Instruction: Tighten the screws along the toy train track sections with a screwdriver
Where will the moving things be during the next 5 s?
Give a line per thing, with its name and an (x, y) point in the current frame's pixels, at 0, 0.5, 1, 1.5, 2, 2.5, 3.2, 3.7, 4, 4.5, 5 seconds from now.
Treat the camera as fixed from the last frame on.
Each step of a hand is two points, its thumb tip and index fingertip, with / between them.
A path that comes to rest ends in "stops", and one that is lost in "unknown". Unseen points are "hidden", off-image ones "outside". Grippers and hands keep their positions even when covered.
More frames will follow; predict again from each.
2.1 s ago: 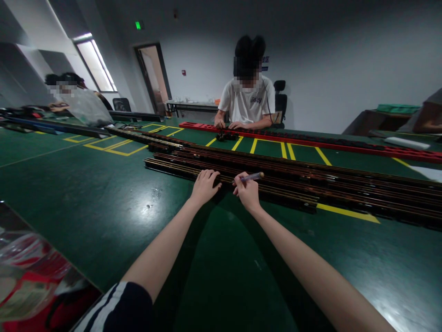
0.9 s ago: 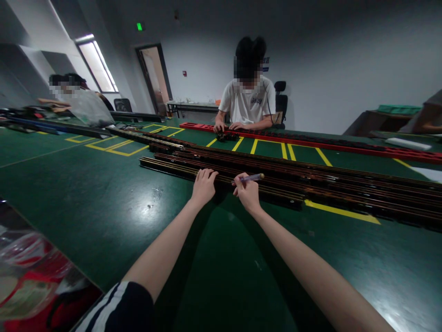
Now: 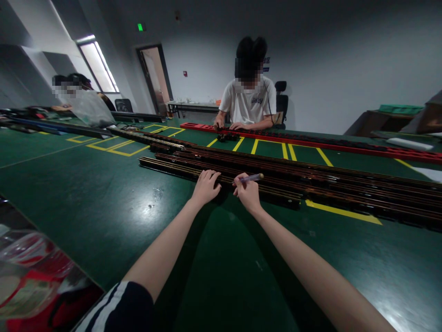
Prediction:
long black toy train track section: (212, 181) (212, 181) (212, 181) (212, 181) (209, 180) (205, 179) stops

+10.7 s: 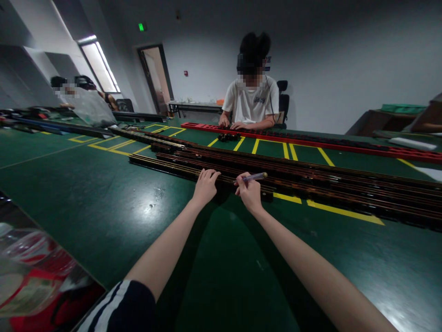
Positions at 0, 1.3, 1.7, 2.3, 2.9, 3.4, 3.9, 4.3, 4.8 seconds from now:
long black toy train track section: (195, 175) (196, 175) (196, 175) (196, 175) (196, 175) (193, 175) (190, 173) stops
left hand: (211, 181)/(220, 174) (221, 184)/(222, 175) (221, 184)/(222, 175) (221, 184)/(222, 176) (221, 184)/(222, 175) (219, 183)/(221, 175) (214, 182)/(222, 174) (210, 182)/(221, 174) (214, 183)/(221, 174)

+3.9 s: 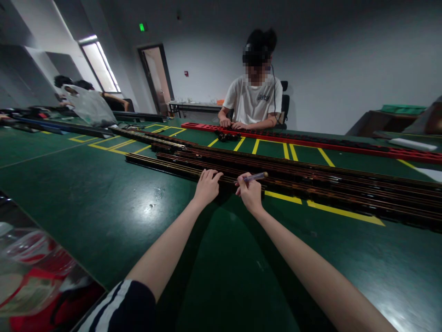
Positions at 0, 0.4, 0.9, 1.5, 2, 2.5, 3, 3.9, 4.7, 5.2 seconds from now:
long black toy train track section: (190, 173) (187, 173) (187, 173) (188, 173) (187, 173) (187, 173) (187, 173) (186, 173) (180, 171) (179, 171)

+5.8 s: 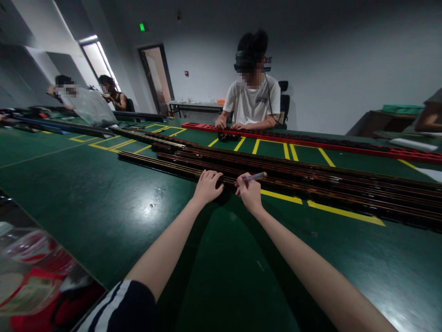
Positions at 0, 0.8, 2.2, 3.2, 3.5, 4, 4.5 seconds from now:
left hand: (221, 184)/(222, 175) (221, 183)/(223, 176) (213, 182)/(221, 175) stops

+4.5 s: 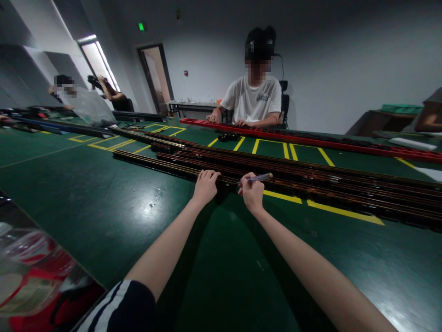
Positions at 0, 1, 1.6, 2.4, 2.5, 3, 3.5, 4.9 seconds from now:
purple-handled precision screwdriver: (258, 179) (246, 187) (230, 193) stops
long black toy train track section: (173, 169) (174, 169) (178, 170) (180, 172) (181, 172) (183, 173) (188, 173) (202, 180)
left hand: (212, 182)/(221, 175) (213, 182)/(221, 175) (223, 185)/(223, 175) (214, 183)/(223, 177) (213, 183)/(222, 176) (207, 181)/(216, 175) (207, 181)/(216, 178) (211, 184)/(219, 175)
right hand: (242, 177)/(241, 183) (240, 177)/(236, 179) (230, 189)/(227, 185) (230, 189)/(233, 184) (230, 189)/(233, 184) (223, 189)/(234, 182) (223, 187)/(235, 180) (235, 189)/(233, 184)

